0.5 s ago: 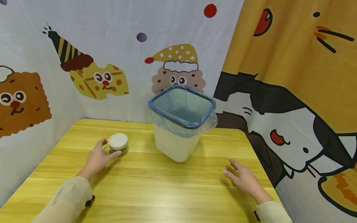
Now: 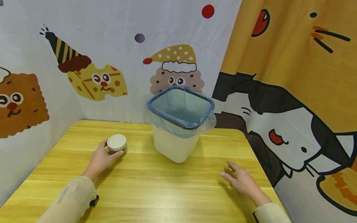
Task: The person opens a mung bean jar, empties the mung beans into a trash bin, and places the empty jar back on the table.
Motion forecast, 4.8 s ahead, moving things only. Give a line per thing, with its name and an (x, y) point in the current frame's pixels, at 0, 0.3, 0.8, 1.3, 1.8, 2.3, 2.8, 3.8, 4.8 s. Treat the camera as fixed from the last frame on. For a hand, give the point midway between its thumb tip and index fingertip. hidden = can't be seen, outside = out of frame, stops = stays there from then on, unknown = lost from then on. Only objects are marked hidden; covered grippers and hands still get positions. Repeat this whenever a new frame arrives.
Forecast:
clear mung bean jar: (117, 147) (117, 147) (117, 147) (118, 146) (116, 147) (113, 147) (114, 148) (125, 150) (135, 156)
round white jar lid: (117, 142) (116, 142) (117, 142) (118, 142) (116, 142) (112, 142) (114, 142) (127, 145) (138, 151)
left hand: (115, 146) (116, 146) (118, 147) (119, 147) (118, 147) (115, 146) (115, 147) (127, 149) (137, 156)
right hand: (226, 168) (225, 170) (224, 169) (223, 169) (222, 170) (221, 170) (217, 169) (210, 169) (206, 171)

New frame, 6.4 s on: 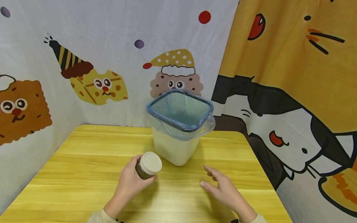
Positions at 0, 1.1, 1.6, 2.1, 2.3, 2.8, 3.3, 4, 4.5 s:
clear mung bean jar: (148, 167) (160, 174) (165, 177) (169, 179) (169, 179) (171, 181) (172, 182) (172, 183) (170, 184)
round white jar lid: (151, 162) (163, 170) (169, 174) (173, 177) (174, 177) (176, 179) (177, 178) (176, 177) (174, 180)
left hand: (150, 167) (161, 175) (167, 178) (170, 180) (171, 181) (172, 182) (175, 182) (177, 186) (175, 188)
right hand: (202, 174) (193, 179) (185, 180) (180, 178) (179, 178) (176, 177) (176, 174) (173, 175) (171, 177)

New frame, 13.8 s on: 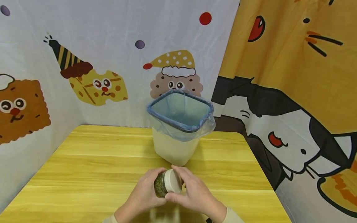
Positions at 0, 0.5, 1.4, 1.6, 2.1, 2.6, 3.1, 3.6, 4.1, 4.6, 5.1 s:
clear mung bean jar: (163, 184) (163, 184) (163, 185) (163, 185) (163, 186) (162, 184) (161, 182) (160, 178) (156, 177) stops
round white jar lid: (173, 181) (173, 182) (172, 184) (173, 182) (174, 183) (174, 181) (175, 178) (182, 174) (205, 170) (217, 172) (216, 175)
left hand: (167, 184) (168, 185) (166, 185) (167, 185) (168, 186) (167, 185) (167, 183) (164, 180) (161, 179) (158, 179) (157, 179)
right hand: (170, 181) (170, 180) (169, 182) (170, 181) (169, 181) (170, 181) (172, 176) (180, 171) (203, 167) (216, 171) (214, 174)

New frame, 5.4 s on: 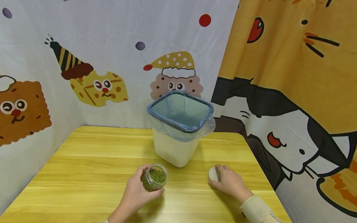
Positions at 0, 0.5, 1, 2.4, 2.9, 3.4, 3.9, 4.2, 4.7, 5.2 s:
clear mung bean jar: (155, 178) (154, 177) (152, 177) (125, 146) (121, 130) (123, 118) (144, 102) (155, 96) (158, 93) (161, 93)
left hand: (158, 179) (158, 179) (155, 178) (128, 147) (124, 132) (127, 119) (146, 104) (156, 97) (157, 94) (161, 93)
right hand: (214, 175) (214, 175) (216, 176) (211, 172) (208, 165) (200, 140) (188, 134) (188, 136) stops

